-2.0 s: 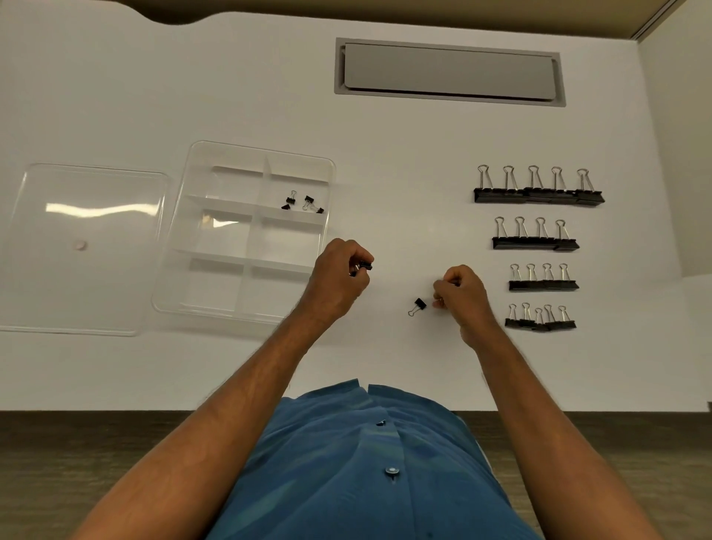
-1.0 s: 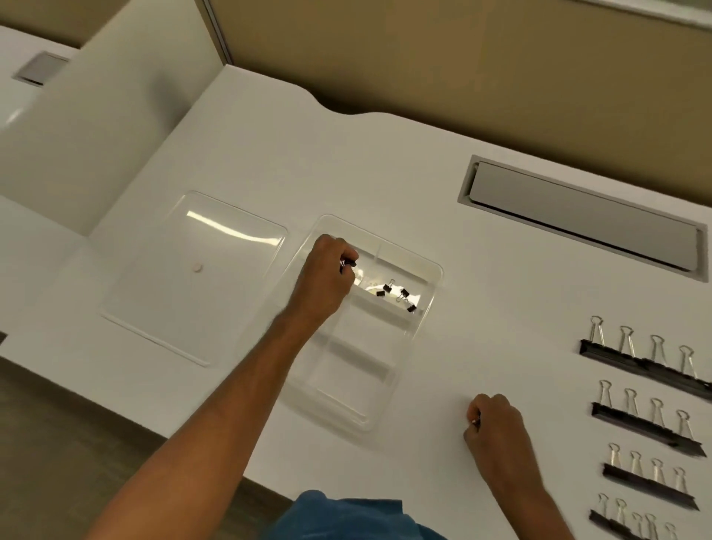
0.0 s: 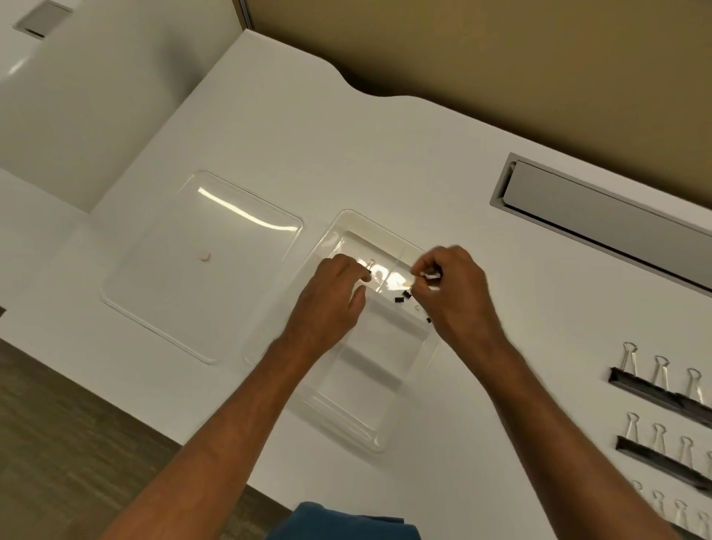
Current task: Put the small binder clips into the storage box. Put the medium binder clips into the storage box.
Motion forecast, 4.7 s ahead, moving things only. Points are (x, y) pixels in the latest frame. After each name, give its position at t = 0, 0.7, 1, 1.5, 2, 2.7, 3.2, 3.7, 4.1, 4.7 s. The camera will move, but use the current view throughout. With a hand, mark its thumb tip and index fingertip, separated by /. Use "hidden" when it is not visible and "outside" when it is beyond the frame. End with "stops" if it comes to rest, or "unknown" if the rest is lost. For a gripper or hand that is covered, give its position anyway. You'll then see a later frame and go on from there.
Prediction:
bunch of tiny black binder clips: (432, 275) (354, 261) (367, 274) hidden hidden hidden hidden hidden hidden hidden
left hand: (360, 287)/(366, 276) (356, 276)/(343, 248) (379, 296)/(362, 258) (475, 378)/(469, 328) outside/(666, 539) outside outside outside outside outside
right hand: (413, 279)/(410, 271) (359, 262)/(353, 249) (394, 276)/(389, 251) (536, 392)/(543, 364) outside outside outside outside outside outside

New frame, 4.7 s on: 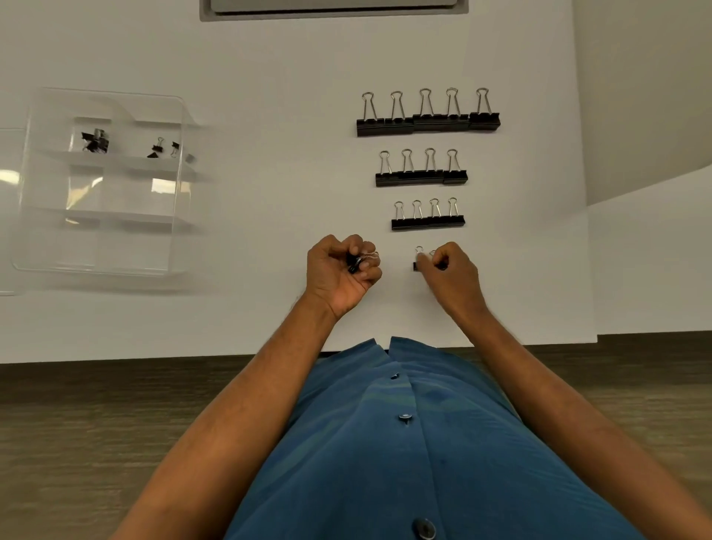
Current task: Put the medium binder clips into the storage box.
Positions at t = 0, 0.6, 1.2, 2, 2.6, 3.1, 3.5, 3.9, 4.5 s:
bunch of small black binder clips: (356, 262) (263, 226) (111, 190) hidden hidden hidden hidden hidden hidden
bunch of small black binder clips: (436, 262) (393, 254) (167, 171) (149, 209) (161, 195) stops
bunch of medium black binder clips: (446, 220) (446, 220) (446, 220) (446, 220) (446, 220) (446, 220) (446, 221) (459, 226) (430, 223)
left hand: (354, 253)/(356, 257) (273, 235)/(278, 228) (103, 201)/(123, 189) (145, 224)/(119, 193) (150, 215)/(130, 187) (323, 238)/(325, 215) (401, 237)/(404, 219) (398, 230)/(402, 221) (407, 225)/(411, 214)
right hand: (423, 259)/(434, 267) (377, 263)/(385, 256) (154, 190)/(152, 175) (163, 211)/(134, 192) (215, 204)/(200, 199) (405, 243)/(395, 235) (459, 242)/(453, 216) (466, 235)/(457, 220) (442, 230)/(431, 211)

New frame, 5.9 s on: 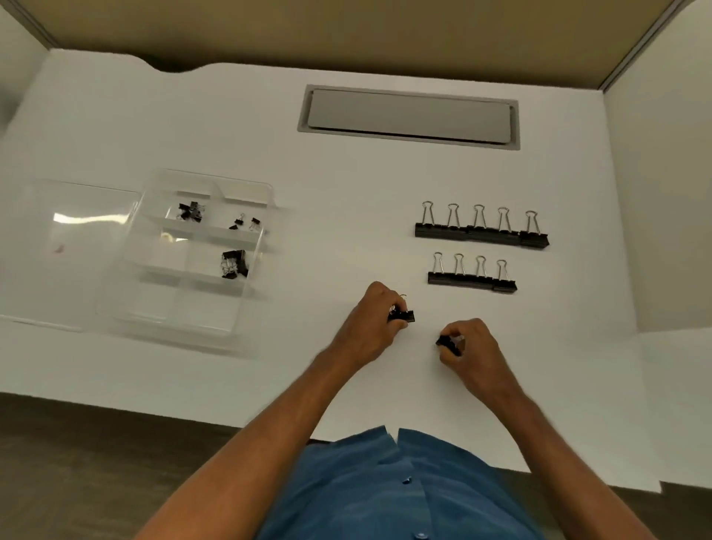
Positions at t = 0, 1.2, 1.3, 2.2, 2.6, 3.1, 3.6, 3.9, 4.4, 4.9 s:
bunch of medium black binder clips: (402, 315) (180, 251) (177, 254) hidden hidden hidden hidden hidden hidden hidden
bunch of medium black binder clips: (449, 344) (180, 246) (177, 244) (174, 255) stops
bunch of large black binder clips: (449, 279) (449, 279) (449, 279) (449, 279) (449, 279) (449, 279) (452, 279) (446, 278) (446, 279) (465, 277)
bunch of large black binder clips: (494, 284) (494, 284) (494, 284) (494, 284) (494, 284) (494, 284) (498, 285) (503, 291) (470, 283) (474, 282)
left hand: (398, 320)/(398, 308) (174, 255)/(170, 245) (166, 255)/(162, 239) (158, 265)/(143, 249) (188, 269)/(179, 249) (372, 295)/(374, 267) (447, 294)/(449, 275) (429, 283)/(443, 276) (430, 280)/(441, 274) (460, 282)/(470, 269)
right hand: (437, 349)/(439, 339) (172, 251)/(167, 242) (172, 248)/(166, 241) (188, 254)/(177, 242) (319, 293)/(317, 277) (471, 323)/(476, 303) (513, 305)/(503, 285) (514, 295)/(511, 286) (493, 289)/(478, 271) (498, 289)/(484, 278)

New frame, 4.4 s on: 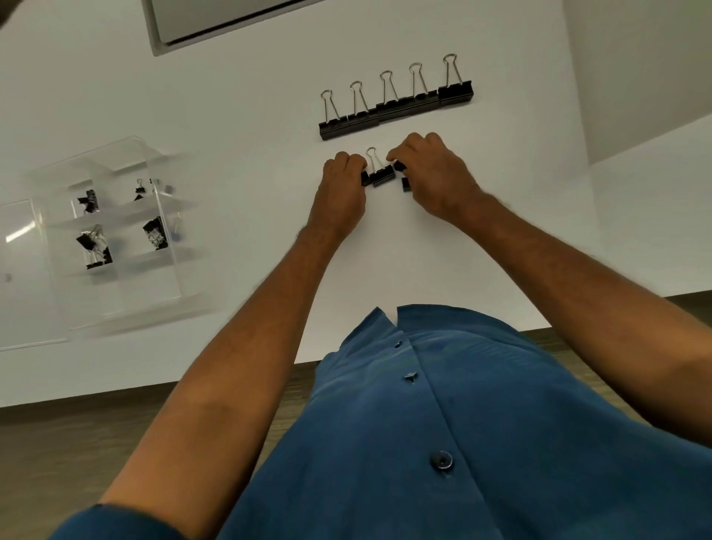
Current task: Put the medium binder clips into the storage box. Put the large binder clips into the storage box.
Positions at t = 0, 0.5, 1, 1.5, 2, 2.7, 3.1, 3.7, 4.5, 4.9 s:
bunch of large black binder clips: (373, 177) (386, 170) (388, 176) (374, 193) (288, 232) (154, 279) (167, 282) (169, 278) (161, 274) (161, 274)
bunch of large black binder clips: (402, 171) (405, 169) (418, 180) (416, 189) (340, 215) (157, 273) (177, 281) (176, 278) (175, 267) (175, 267)
left hand: (350, 186)/(360, 175) (376, 179)/(384, 160) (374, 187)/(384, 175) (356, 204)/(371, 195) (270, 247)/(278, 229) (131, 295)/(138, 275) (142, 286)/(151, 283) (139, 282)/(148, 275) (235, 207)/(242, 192) (329, 159)/(331, 136)
right hand: (417, 172)/(397, 158) (421, 172)/(406, 164) (418, 182)/(409, 175) (410, 202)/(408, 189) (320, 230)/(313, 217) (141, 290)/(121, 284) (165, 289)/(152, 282) (165, 279)/(160, 276) (337, 183)/(325, 168) (440, 128)/(435, 97)

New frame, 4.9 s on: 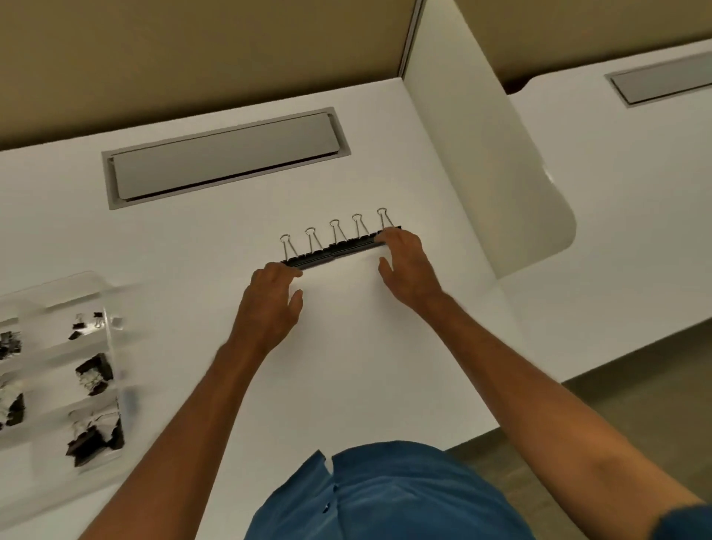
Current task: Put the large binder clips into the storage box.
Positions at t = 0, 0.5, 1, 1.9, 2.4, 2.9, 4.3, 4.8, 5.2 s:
bunch of extra-large black binder clips: (308, 261) (304, 261) (297, 263) (321, 258) (286, 293) (187, 364) outside outside outside
bunch of extra-large black binder clips: (365, 242) (374, 242) (352, 244) (337, 247) (332, 261) (302, 298) (32, 462) (28, 468) (40, 455)
left hand: (296, 294)/(296, 274) (292, 281)/(293, 256) (288, 270)/(292, 259) (306, 267)/(317, 247) (275, 308)/(281, 281) (171, 391)/(168, 358) outside outside outside
right hand: (387, 263)/(379, 240) (405, 246)/(385, 233) (375, 247)/(359, 237) (349, 249)/(339, 237) (330, 281)/(327, 252) (286, 323)/(286, 314) (6, 482)/outside (4, 495)/outside outside

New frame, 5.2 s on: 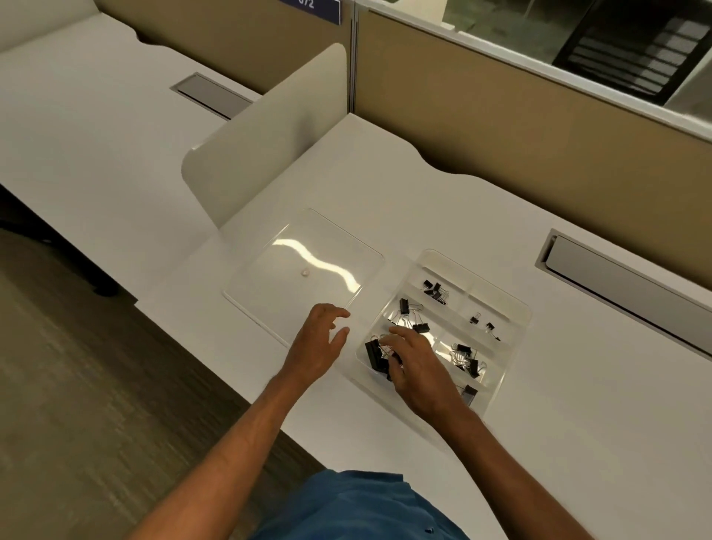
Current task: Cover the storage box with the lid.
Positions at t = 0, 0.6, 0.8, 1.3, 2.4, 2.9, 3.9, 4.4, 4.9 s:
clear plastic lid: (305, 272) (305, 272) (304, 271) (301, 249) (452, 323) (440, 332) (442, 331) (440, 333) (437, 336)
left hand: (348, 332)/(349, 315) (272, 266)/(265, 254) (275, 264)/(259, 251) (267, 217)/(252, 218) (394, 303)/(400, 277) (394, 305)/(397, 288) (397, 299)/(396, 283) (417, 275)/(408, 280) (437, 247)/(426, 265)
right hand: (392, 359)/(383, 339) (333, 304)/(351, 291) (332, 302)/(353, 295) (351, 269)/(357, 270) (511, 384)/(535, 362) (481, 389)/(508, 370) (481, 316)/(502, 301) (476, 313)/(508, 296) (477, 313)/(508, 296)

